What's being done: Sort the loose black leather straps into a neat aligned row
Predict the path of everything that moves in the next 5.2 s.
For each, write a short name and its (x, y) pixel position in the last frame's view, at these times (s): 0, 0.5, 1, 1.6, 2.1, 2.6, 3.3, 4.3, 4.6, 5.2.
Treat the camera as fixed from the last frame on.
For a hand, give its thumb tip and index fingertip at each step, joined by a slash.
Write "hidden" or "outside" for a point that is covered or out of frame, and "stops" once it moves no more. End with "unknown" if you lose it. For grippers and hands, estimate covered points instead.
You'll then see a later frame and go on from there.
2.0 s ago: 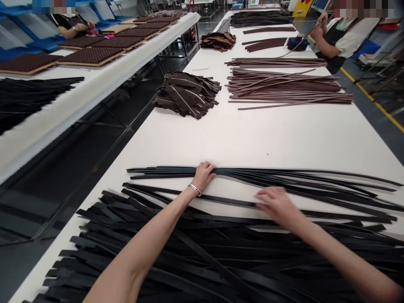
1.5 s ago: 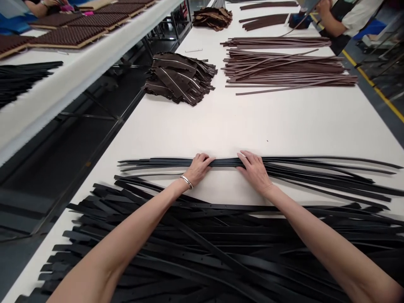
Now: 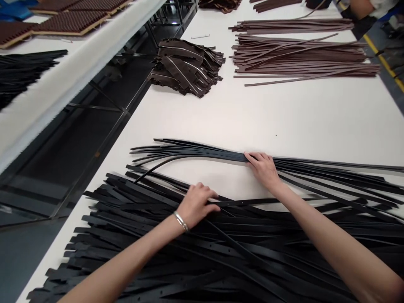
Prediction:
bundle of black leather straps: (252, 158) (251, 159) (255, 160) (249, 158) (251, 159) (248, 159) (251, 157) (236, 150) (242, 145) (241, 148)
black leather strap: hidden (230, 201) (230, 201) (242, 175) (240, 173) hidden hidden hidden hidden hidden
left hand: (212, 201)/(210, 196) (221, 159)/(219, 154) (186, 186)/(188, 179) (235, 173)/(233, 174) (229, 172)/(229, 174) (222, 158)/(224, 148) (221, 160)/(223, 150) (238, 153)/(244, 145) (254, 155)/(255, 140) (274, 156)/(272, 144)
right hand: (249, 163)/(244, 154) (247, 167)/(243, 154) (250, 165)/(245, 155) (249, 163)/(243, 154) (248, 162)/(242, 154) (252, 166)/(245, 154) (276, 171)/(278, 150) (349, 172)/(346, 159) (403, 174)/(397, 167) (386, 149)/(361, 150)

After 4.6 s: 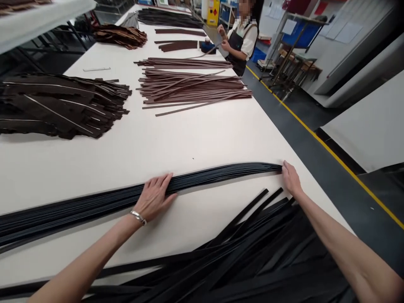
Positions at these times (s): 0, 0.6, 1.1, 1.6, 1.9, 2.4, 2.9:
bundle of black leather straps: (161, 187) (160, 191) (159, 190) (173, 186) (178, 183) (184, 180) (186, 179)
left hand: (176, 194)/(174, 176) (196, 186)/(193, 174) (205, 187)/(202, 169) (213, 178)/(214, 170) (213, 177)/(213, 167) (213, 176)/(213, 166) (221, 174)/(220, 165)
right hand: (284, 167)/(282, 162) (268, 154)/(260, 156) (271, 149)/(261, 152) (263, 161)/(257, 159) (261, 160)/(258, 162) (264, 154)/(262, 154) (271, 156)/(264, 154)

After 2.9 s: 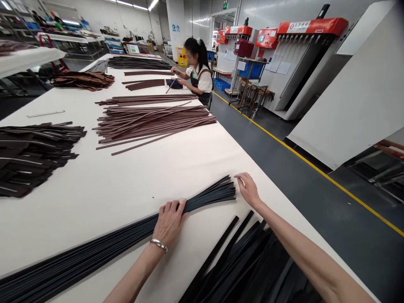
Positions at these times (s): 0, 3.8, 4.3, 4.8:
bundle of black leather straps: (139, 231) (148, 190) (133, 197) (109, 209)
left hand: (185, 212)/(185, 200) outside unknown

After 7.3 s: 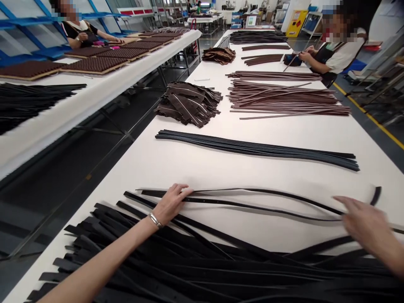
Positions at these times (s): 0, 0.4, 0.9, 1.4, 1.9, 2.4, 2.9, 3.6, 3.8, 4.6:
bundle of black leather straps: (265, 194) (262, 190) (261, 191) (258, 200) (255, 200) (255, 201) (256, 202) (255, 204) (253, 205) (268, 208)
left hand: (181, 198)/(194, 190) (204, 203)/(205, 202) (208, 200)/(208, 201) (208, 195)/(204, 198) (205, 199)/(201, 202) (205, 197)/(199, 202) (205, 201)/(201, 203) (204, 200)/(206, 201) (204, 200)/(206, 201) (224, 236)/(226, 232)
right hand: (318, 206)/(310, 195) (244, 184)/(240, 186) (244, 184)/(245, 188) (252, 197)/(250, 200) (250, 193)/(248, 198) (250, 195)/(248, 199) (251, 197)/(248, 200) (351, 215)/(339, 212) outside (252, 207)/(245, 206)

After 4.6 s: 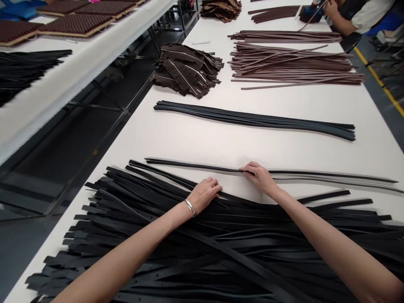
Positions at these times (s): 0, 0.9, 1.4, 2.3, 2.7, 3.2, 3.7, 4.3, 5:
black leather strap: (237, 199) (238, 188) (240, 174) hidden hidden hidden hidden hidden hidden
black leather strap: hidden hidden hidden hidden hidden hidden (233, 203) (242, 175) hidden
left hand: (218, 194)/(220, 191) (222, 185)/(224, 185) (225, 172)/(226, 170) (226, 173)/(226, 172) (225, 172)/(225, 172) (185, 170)/(185, 169) (217, 208)/(218, 207) (187, 171)/(188, 168) (215, 187)/(217, 189)
right hand: (244, 172)/(238, 171) (242, 171)/(236, 170) (240, 179)/(236, 173) (284, 197)/(273, 193) (236, 184)/(235, 186) (246, 174)/(240, 171) (245, 174)/(240, 170) (249, 176)/(240, 172) (248, 176)/(241, 172)

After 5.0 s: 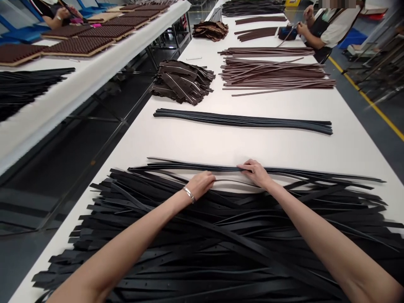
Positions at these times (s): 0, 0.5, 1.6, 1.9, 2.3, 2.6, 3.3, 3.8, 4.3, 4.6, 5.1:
bundle of black leather straps: (252, 170) (250, 173) (249, 171) (252, 172) (254, 172) (252, 172) (243, 170) (253, 171) (251, 171) (249, 171) (246, 171)
black leather strap: hidden hidden hidden hidden (235, 220) (237, 211) hidden hidden hidden hidden hidden
black leather strap: hidden hidden hidden hidden hidden hidden hidden hidden (232, 219) (228, 191) (231, 172)
left hand: (213, 181)/(214, 184) (196, 170)/(196, 166) (226, 170)/(225, 169) (184, 173)/(183, 168) (212, 239)/(216, 229) (217, 211)/(219, 211) (223, 171)/(224, 166) (224, 172)/(225, 167) (216, 233)/(217, 228) (221, 192)/(221, 195) (217, 172)/(219, 164)
right hand: (242, 171)/(236, 168) (240, 175)/(235, 169) (239, 175)/(237, 168) (243, 174)/(237, 169) (243, 174)/(238, 169) (243, 174)/(237, 169) (289, 180)/(278, 174) (267, 176)/(265, 162) (237, 174)/(232, 167) (236, 173)/(231, 167) (244, 175)/(238, 167)

